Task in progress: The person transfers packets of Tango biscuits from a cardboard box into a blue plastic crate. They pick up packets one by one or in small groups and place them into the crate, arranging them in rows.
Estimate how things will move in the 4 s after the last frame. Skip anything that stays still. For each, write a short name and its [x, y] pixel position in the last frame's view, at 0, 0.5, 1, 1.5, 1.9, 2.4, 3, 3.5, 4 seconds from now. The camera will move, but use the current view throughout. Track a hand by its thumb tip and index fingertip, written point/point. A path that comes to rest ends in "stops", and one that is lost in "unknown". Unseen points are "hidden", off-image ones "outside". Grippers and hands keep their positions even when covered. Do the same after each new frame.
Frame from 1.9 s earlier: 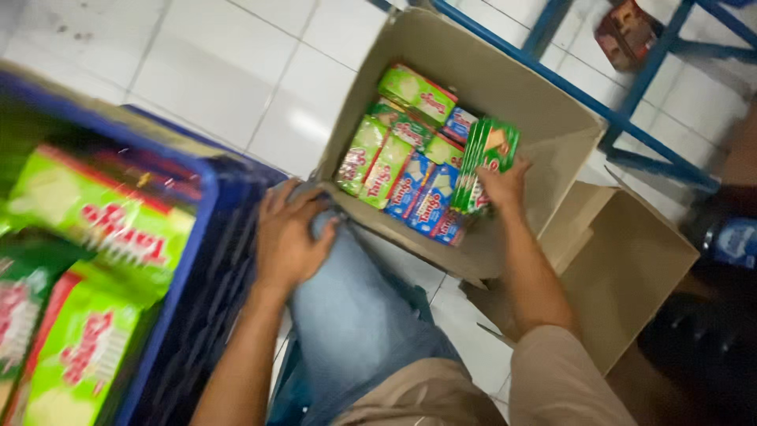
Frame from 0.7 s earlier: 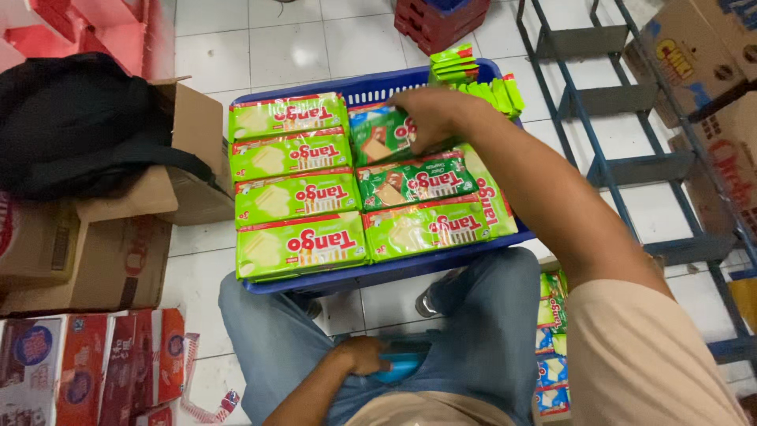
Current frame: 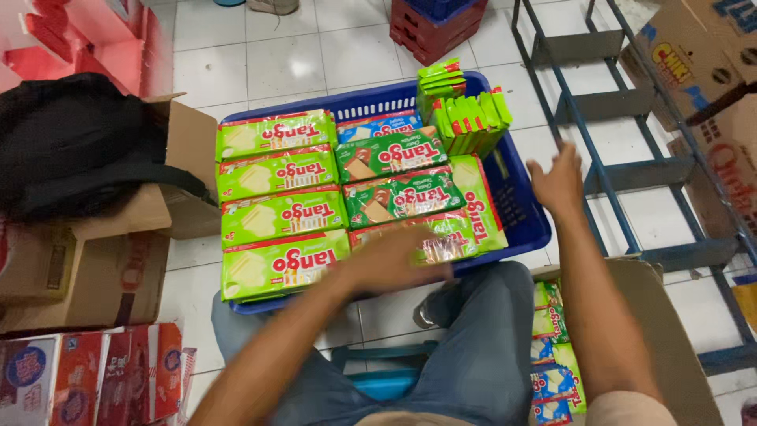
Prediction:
left hand: [452, 279]/[442, 241] [427, 159]/[408, 137] [427, 165]/[407, 142] [451, 189]/[421, 143] [446, 186]/[420, 147] [434, 189]/[415, 151] [569, 344]/[568, 308] [546, 315]/[551, 306] [538, 307]/[545, 302]
right hand: [531, 167]/[557, 149] [526, 180]/[541, 173] [527, 181]/[544, 175] [526, 180]/[543, 176] [525, 179]/[543, 177] [529, 178]/[543, 176] [548, 317]/[547, 317] [528, 397]/[539, 410] [525, 375]/[552, 406]

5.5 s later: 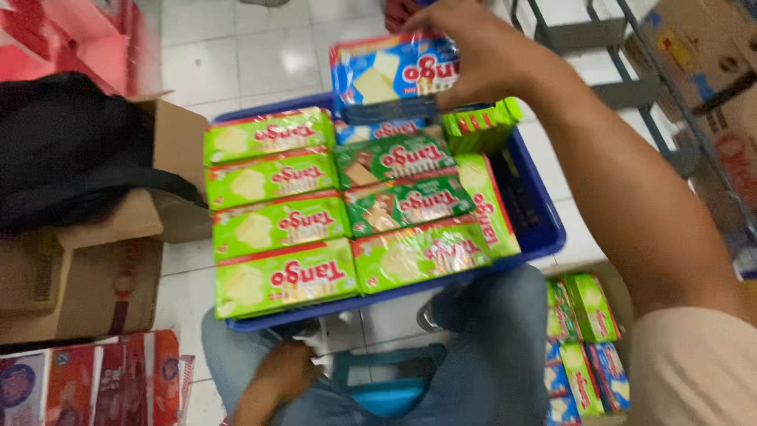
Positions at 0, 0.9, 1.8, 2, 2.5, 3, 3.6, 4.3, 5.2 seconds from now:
blue Tango packet stack: [396, 73] [363, 102] [369, 110] [374, 107] [374, 110] [384, 108] stops
left hand: [324, 374]/[318, 371] [249, 352]/[254, 335] [247, 350]/[252, 336] [278, 361]/[273, 357] [331, 147]/[327, 125] [406, 123]/[390, 89] [406, 111]/[379, 108] [412, 111]/[375, 118] [487, 197]/[490, 186]
right hand: [448, 106]/[405, 35] [391, 123]/[358, 86] [386, 124]/[367, 107] [410, 118]/[400, 87] [508, 174]/[523, 147] [508, 168]/[524, 146] [502, 171]/[526, 145] [510, 166]/[524, 145] [522, 164]/[528, 148]

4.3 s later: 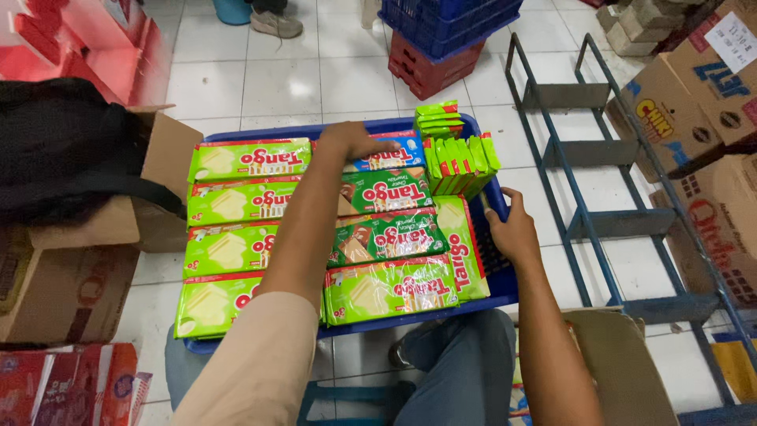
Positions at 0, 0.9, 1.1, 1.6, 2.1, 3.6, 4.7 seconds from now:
light green Tango packet stack: hidden hidden hidden [510, 377] [507, 373] [482, 235] [474, 234]
left hand: [400, 154]/[366, 157] [460, 246]/[464, 235] [524, 416]/[521, 395] [494, 388]/[503, 379] [483, 384]/[489, 380] [362, 397]/[361, 367] [503, 302]/[503, 232]
right hand: [490, 215]/[505, 196] [502, 214]/[508, 200] [558, 223]/[561, 212] [503, 421]/[514, 412] [490, 377]/[492, 381] [502, 247]/[496, 257] [550, 373]/[554, 365]

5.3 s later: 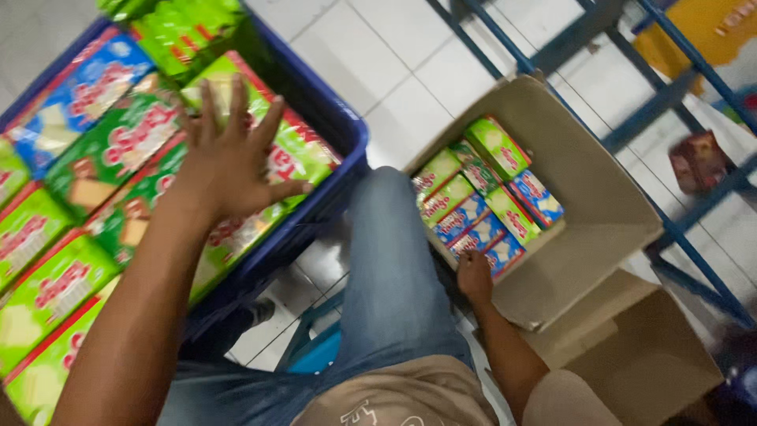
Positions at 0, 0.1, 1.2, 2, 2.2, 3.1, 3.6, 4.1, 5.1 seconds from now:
light green Tango packet: [512, 214] [512, 214] [512, 214] [509, 215] [511, 210] [398, 63] [297, 80] [310, 99] hidden
left hand: [312, 190]/[283, 101] [324, 196]/[312, 104] [429, 208]/[432, 209] [425, 212]/[422, 217] [434, 198]/[432, 208] [381, 231]/[384, 206] [332, 312]/[331, 284] [330, 315]/[330, 290] [368, 273]/[366, 258]
right hand: [465, 258]/[466, 259] [466, 262]/[467, 263] [487, 255]/[491, 262] [526, 224]/[546, 244] [523, 224]/[524, 228] [449, 94]/[479, 64] [321, 119]/[325, 106] [331, 130]/[332, 122] [469, 188]/[463, 189]

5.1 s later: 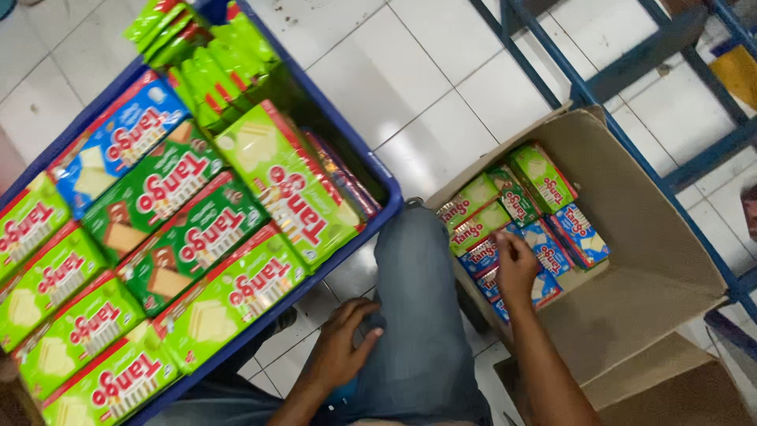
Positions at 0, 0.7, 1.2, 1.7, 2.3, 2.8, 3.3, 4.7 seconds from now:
blue Tango packet: [580, 234] [580, 234] [587, 236] [580, 243] [473, 125] [340, 127] [343, 143] hidden
right hand: [501, 241]/[494, 239] [567, 280]/[582, 283] [591, 250]/[586, 267] [593, 257]/[586, 260] [517, 191]/[529, 157] [361, 177]/[364, 141] [360, 177]/[363, 161] [562, 274]/[565, 271]

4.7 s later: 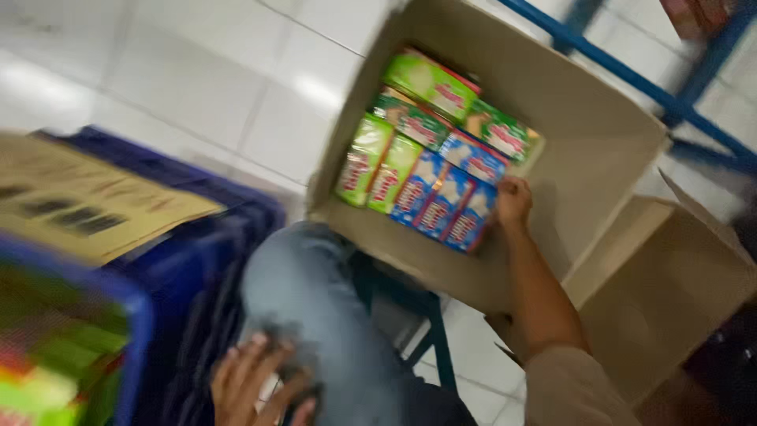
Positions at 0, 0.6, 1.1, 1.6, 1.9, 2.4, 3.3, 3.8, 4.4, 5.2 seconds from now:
dark green Tango packet: [502, 131] [503, 130] [503, 146] [450, 134] [115, 173] outside [34, 244] [31, 252] hidden hidden
right hand: [502, 189]/[504, 184] [515, 148]/[525, 153] [534, 170]/[536, 168] [488, 182]/[503, 157] [244, 257]/[271, 176] [72, 303]/[22, 280] [149, 276]/[104, 261] [145, 244]/[112, 246] [452, 178]/[452, 170] [484, 160]/[495, 162]

